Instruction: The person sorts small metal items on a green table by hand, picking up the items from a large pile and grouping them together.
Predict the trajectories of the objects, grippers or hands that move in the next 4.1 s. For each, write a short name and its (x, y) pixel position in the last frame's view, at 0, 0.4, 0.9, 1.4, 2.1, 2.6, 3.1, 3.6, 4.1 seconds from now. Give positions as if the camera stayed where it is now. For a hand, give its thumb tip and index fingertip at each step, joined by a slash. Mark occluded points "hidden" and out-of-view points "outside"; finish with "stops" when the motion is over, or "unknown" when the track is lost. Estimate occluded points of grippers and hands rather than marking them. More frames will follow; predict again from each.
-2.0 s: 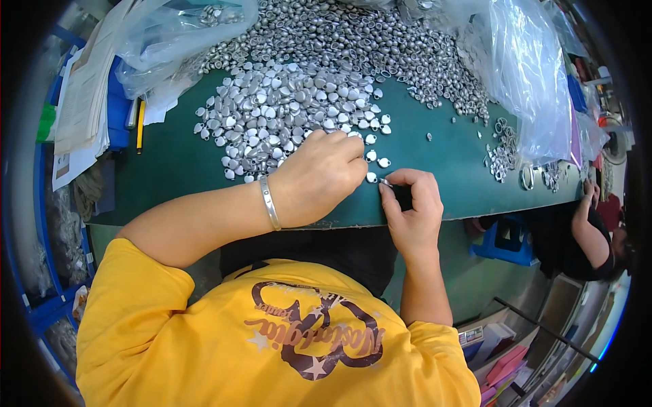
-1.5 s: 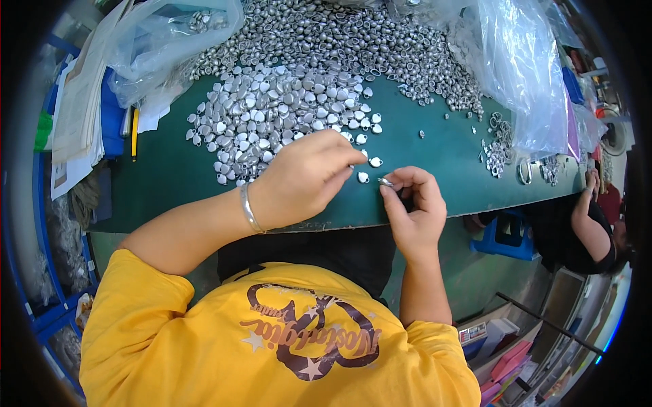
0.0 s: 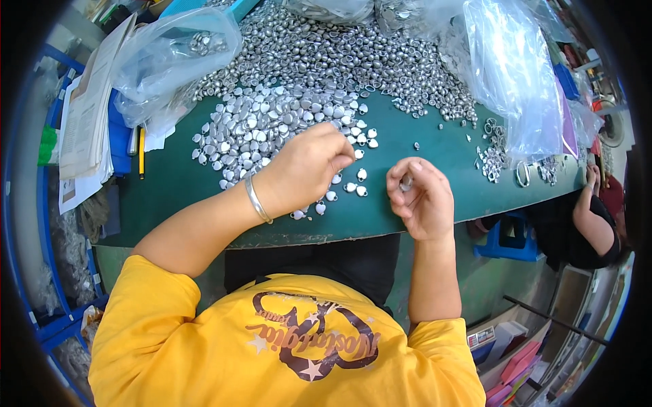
handful of silver heart charms: (406, 183) (403, 177) (399, 169) (395, 161) hidden hidden hidden hidden hidden
handful of silver heart charms: hidden hidden (304, 146) (301, 143) (297, 140) (285, 129) hidden hidden hidden
left hand: (343, 158)/(348, 156) (353, 195)/(351, 182) (324, 154)/(319, 149) (320, 177)/(327, 167) (321, 148)/(318, 146) (313, 135)/(311, 135) (331, 169)/(327, 166) (334, 166)/(338, 159) (331, 177)/(331, 169)
right hand: (406, 166)/(394, 172) (398, 171)/(397, 171) (381, 179)/(385, 175) (398, 149)/(392, 151) (359, 154)/(364, 149) (350, 161)/(350, 153) (367, 159)/(371, 148) (353, 176)/(352, 167) (357, 183)/(353, 175)

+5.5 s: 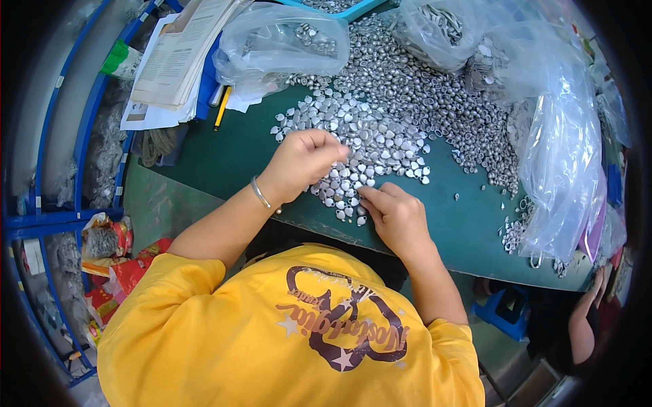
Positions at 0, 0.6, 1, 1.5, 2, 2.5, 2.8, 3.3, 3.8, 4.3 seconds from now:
clear plastic bag of heart charms: (283, 44) (283, 44) (283, 44) (283, 44) (283, 44) (283, 44) (283, 44) (311, 20) (296, 30) (296, 30)
handful of silver heart charms: hidden hidden (402, 209) (396, 213) (391, 216) (387, 219) (398, 148) hidden hidden hidden
left hand: (341, 155)/(343, 158) (346, 185)/(347, 179) (317, 172)/(326, 167) (339, 204)/(341, 197) (350, 203)/(356, 192) (358, 202)/(356, 192) (331, 105)/(330, 114) outside (333, 205)/(338, 198) (337, 215)/(341, 208)
right hand: (370, 201)/(368, 192) (369, 195)/(368, 187) (399, 193)/(394, 191) (358, 198)/(363, 195) (377, 208)/(381, 200) (378, 213)/(384, 209) (395, 116)/(383, 117) outside (367, 218)/(369, 211) (359, 217)/(363, 217)

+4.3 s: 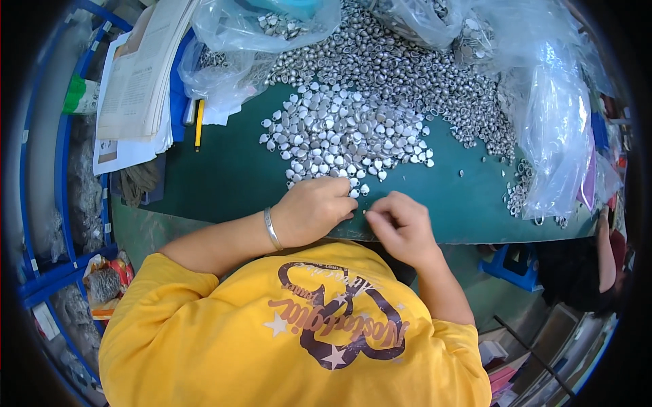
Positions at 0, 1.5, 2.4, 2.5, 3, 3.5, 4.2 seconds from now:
handful of silver heart charms: hidden hidden hidden (317, 157) (296, 148) hidden hidden
handful of silver heart charms: hidden hidden hidden (391, 168) hidden hidden (423, 183)
left hand: (347, 215)/(351, 207) (293, 168)/(304, 157) (338, 161)/(339, 157) (338, 163)/(342, 161) (317, 154)/(321, 152) (359, 154)/(358, 147) (351, 161)/(357, 150)
right hand: (371, 214)/(375, 212) (405, 50)/(390, 43) (385, 166)/(388, 161) (399, 168)/(396, 166) (386, 165)/(390, 159) (394, 179)/(400, 171) (414, 169)/(408, 170)

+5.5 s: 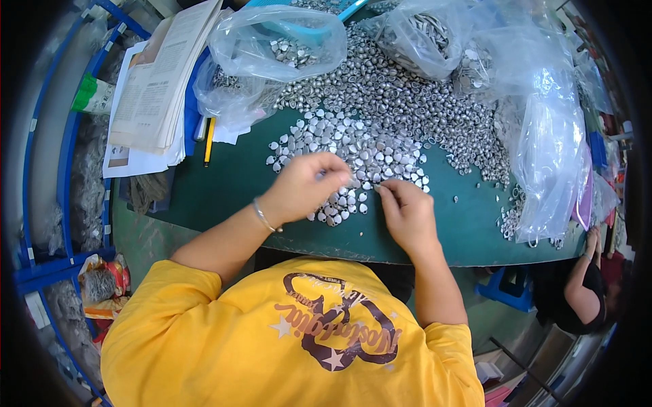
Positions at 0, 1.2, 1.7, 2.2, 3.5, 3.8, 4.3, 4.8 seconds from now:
handful of silver heart charms: (321, 175) hidden hidden (291, 179) (293, 211) (300, 208) (313, 204) (320, 200)
handful of silver heart charms: hidden hidden hidden (405, 205) hidden hidden (405, 232) (405, 225)
left hand: (338, 179)/(339, 178) (338, 170)/(339, 161) (329, 173)/(327, 164) (308, 158)/(316, 165) (310, 214)/(313, 207) (333, 214)/(335, 207) (331, 208)/(336, 200) (338, 204)/(341, 198)
right hand: (383, 192)/(385, 188) (387, 182)/(386, 180) (348, 187)/(349, 176) (390, 181)/(383, 184) (367, 253)/(363, 251) (394, 277)/(392, 273) (388, 212)/(384, 207) (391, 205)/(389, 207)

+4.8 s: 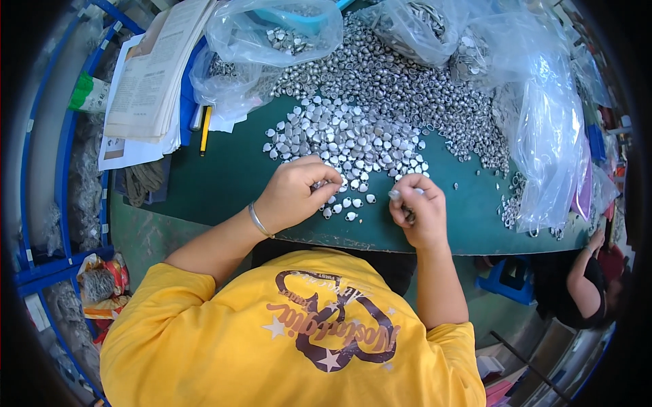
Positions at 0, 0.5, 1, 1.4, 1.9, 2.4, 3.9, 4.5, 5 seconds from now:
handful of silver heart charms: (319, 186) (326, 199) (322, 194) (319, 190) (311, 112) hidden hidden hidden hidden
handful of silver heart charms: (406, 212) (411, 196) (408, 212) (404, 184) hidden hidden hidden hidden hidden
left hand: (337, 190)/(341, 184) (343, 207)/(343, 208) (346, 206)/(346, 198) (322, 164)/(331, 172) (295, 86)/(311, 79) (324, 105)/(329, 93) (334, 177)/(330, 172) (340, 178)/(336, 171) (348, 171)/(353, 162)
right hand: (392, 191)/(389, 193) (390, 189)/(386, 189) (394, 197)/(388, 195) (381, 177)/(376, 175) (367, 163)/(365, 153) (342, 201)/(344, 192) (368, 178)/(366, 175) (372, 194)/(379, 185) (367, 179)/(374, 176)

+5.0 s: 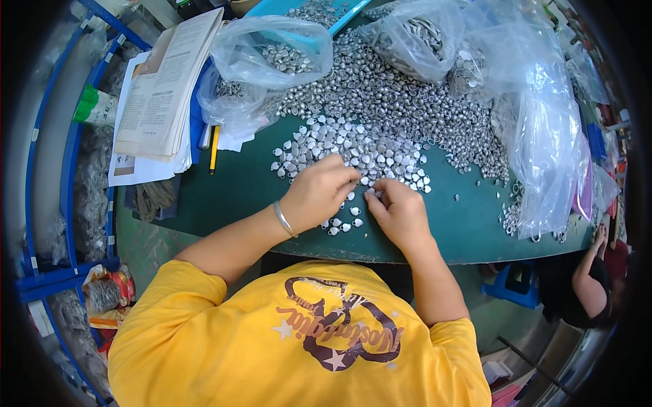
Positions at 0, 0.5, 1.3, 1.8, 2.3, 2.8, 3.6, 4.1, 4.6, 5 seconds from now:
handful of silver heart charms: hidden hidden hidden (402, 205) (398, 220) (393, 223) (384, 229) (373, 215) (371, 207) hidden
handful of silver heart charms: hidden hidden hidden (324, 184) hidden hidden (322, 214) hidden hidden hidden
left hand: (352, 187)/(356, 178) (348, 192)/(348, 187) (359, 188)/(358, 183) (346, 192)/(348, 187) (336, 195)/(334, 194) (335, 225)/(337, 215) (318, 216)/(320, 211) (319, 222)/(316, 219) (320, 203)/(317, 194) (295, 185)/(297, 180)
right hand: (371, 194)/(377, 191) (376, 185)/(376, 181) (375, 188)/(382, 185) (378, 204)/(375, 201) (376, 206)/(375, 207) (368, 219)/(367, 213) (360, 217)/(358, 216) (357, 206)/(351, 198) (356, 186)/(353, 186) (341, 183)/(336, 172)

